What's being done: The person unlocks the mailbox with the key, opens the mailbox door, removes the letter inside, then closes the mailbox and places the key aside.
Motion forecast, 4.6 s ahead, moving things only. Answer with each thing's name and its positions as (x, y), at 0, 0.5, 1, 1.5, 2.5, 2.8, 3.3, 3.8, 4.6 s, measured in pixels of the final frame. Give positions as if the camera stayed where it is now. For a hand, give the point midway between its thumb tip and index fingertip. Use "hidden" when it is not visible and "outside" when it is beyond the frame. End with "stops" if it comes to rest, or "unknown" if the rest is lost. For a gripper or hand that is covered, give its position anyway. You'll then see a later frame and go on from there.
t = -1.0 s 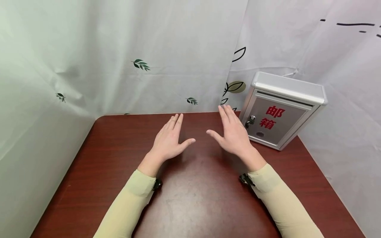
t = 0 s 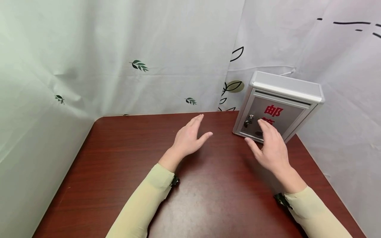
left hand: (205, 123) (215, 123) (220, 118) (224, 114) (234, 111) (238, 110) (241, 110) (241, 107) (234, 109)
right hand: (252, 130) (269, 134) (288, 133) (304, 128) (297, 127) (295, 127) (296, 131) (295, 133) (289, 136)

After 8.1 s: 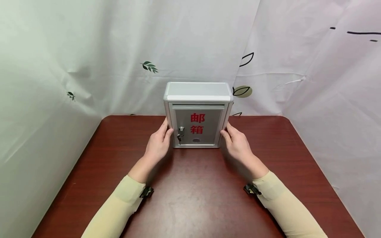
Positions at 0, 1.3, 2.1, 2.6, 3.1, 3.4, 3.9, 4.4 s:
right hand: (220, 125) (221, 126) (188, 138) (180, 136) (178, 134) stops

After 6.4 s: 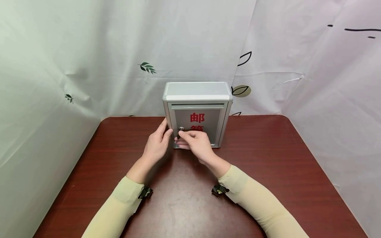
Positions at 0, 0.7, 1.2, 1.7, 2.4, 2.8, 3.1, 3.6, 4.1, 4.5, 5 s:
bunch of black-headed keys: (180, 134) (180, 134) (180, 137) (181, 141) (184, 148) (186, 151) (189, 154) (194, 158) (199, 161) (203, 164) (207, 166)
right hand: (174, 134) (174, 135) (175, 138) (176, 142) (180, 150) (183, 153) (185, 156) (190, 160) (195, 163) (199, 165) (204, 167)

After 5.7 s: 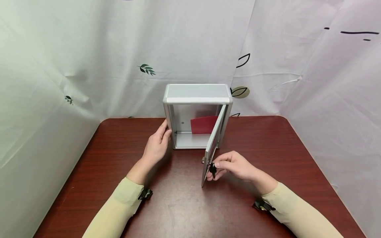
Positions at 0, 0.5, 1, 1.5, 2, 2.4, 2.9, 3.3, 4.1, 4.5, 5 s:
bunch of black-headed keys: (213, 169) (217, 169) (221, 170) (225, 169) (227, 170) stops
left hand: (166, 124) (166, 124) (166, 125) (166, 124) (166, 124) (166, 124) (163, 122) (153, 117) (172, 135) (178, 144) (179, 149)
right hand: (209, 170) (213, 171) (217, 172) (222, 172) (225, 172) stops

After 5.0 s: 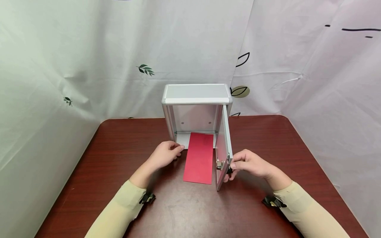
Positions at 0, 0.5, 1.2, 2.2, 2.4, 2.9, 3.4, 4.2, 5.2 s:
red envelope: (199, 157) (199, 157) (199, 157) (203, 158) (203, 158) (203, 157) (203, 156) (201, 156) (189, 157)
left hand: (180, 150) (182, 151) (184, 150) (189, 152) (190, 152) (191, 149) (193, 150) (194, 152) (180, 155)

